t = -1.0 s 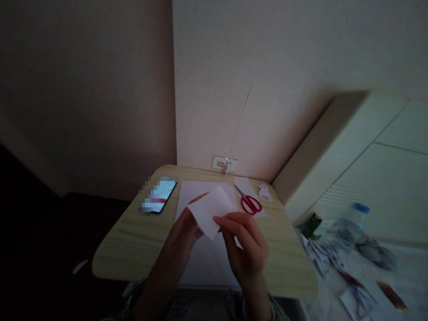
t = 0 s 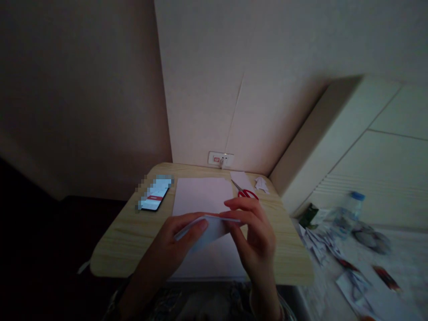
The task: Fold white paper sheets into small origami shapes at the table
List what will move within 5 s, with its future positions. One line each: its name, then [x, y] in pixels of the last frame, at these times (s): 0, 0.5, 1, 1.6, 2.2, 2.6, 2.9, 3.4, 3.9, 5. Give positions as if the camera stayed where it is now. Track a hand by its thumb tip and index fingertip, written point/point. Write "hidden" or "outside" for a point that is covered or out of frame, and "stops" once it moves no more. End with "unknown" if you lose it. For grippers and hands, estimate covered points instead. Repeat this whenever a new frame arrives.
folded white origami paper: [211, 228] [212, 237] [213, 240] [210, 243] [210, 247] [214, 248] [206, 247] [204, 243] [215, 228] [216, 236]
left hand: [210, 218]/[213, 220] [208, 219]/[213, 218] [212, 222]/[217, 224] [209, 218]/[218, 222] [211, 219]/[219, 227] [213, 227]/[225, 227] [208, 224]/[217, 228] [206, 216]/[216, 221] [202, 214]/[214, 219] [218, 223]/[218, 231]
right hand: [230, 220]/[222, 217] [236, 228]/[219, 225] [230, 220]/[224, 216] [232, 230]/[217, 226] [233, 240]/[216, 229] [232, 227]/[222, 223] [226, 236]/[210, 235] [227, 238]/[206, 233] [233, 224]/[231, 225] [221, 218]/[228, 228]

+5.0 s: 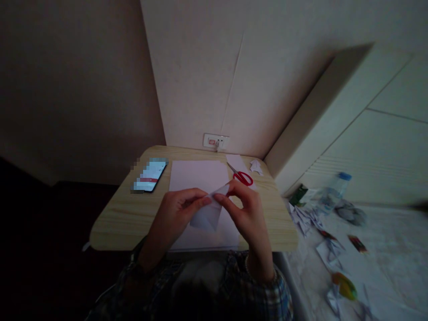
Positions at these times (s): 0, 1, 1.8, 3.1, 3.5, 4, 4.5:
folded white origami paper: [210, 210] [211, 204] [205, 198] [209, 194] [209, 192] [210, 189] [211, 188]
left hand: [212, 198]/[212, 206] [215, 200]/[217, 203] [205, 192]/[209, 196] [207, 197]/[200, 199] [205, 192]/[199, 194] [213, 198]/[210, 190] [212, 197]/[211, 194]
right hand: [215, 193]/[221, 203] [212, 196]/[215, 197] [212, 194]/[213, 197] [219, 194]/[219, 185] [218, 203]/[213, 201] [221, 196]/[222, 198] [223, 191]/[226, 194]

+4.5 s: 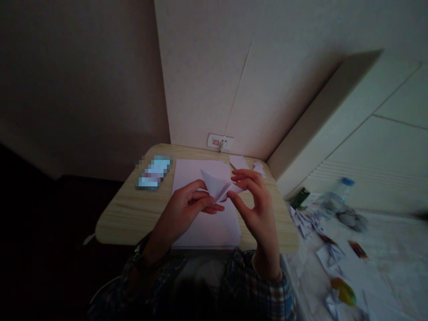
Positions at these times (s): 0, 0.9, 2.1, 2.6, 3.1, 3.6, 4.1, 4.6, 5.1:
folded white origami paper: [217, 187] [217, 193] [211, 190] [209, 191] [207, 193] [223, 187] [216, 193] [210, 192] [218, 193]
left hand: [219, 196]/[217, 193] [222, 203]/[223, 198] [216, 193]/[215, 193] [216, 194]/[214, 195] [215, 195]/[211, 198] [213, 193]/[211, 196] [205, 189]/[203, 193] [207, 189]/[198, 191] [199, 187]/[201, 190]
right hand: [230, 191]/[232, 194] [221, 193]/[224, 197] [222, 192]/[228, 198] [221, 194]/[225, 200] [219, 195]/[223, 204] [232, 185]/[232, 192] [222, 194]/[226, 199] [214, 196]/[218, 204] [225, 192]/[229, 199]

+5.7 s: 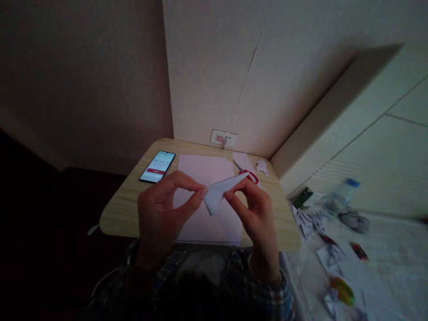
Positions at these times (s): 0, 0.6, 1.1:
folded white origami paper: [219, 193] [214, 185] [221, 178]
left hand: [204, 187]/[203, 192] [215, 193]/[212, 192] [211, 187]/[213, 193]

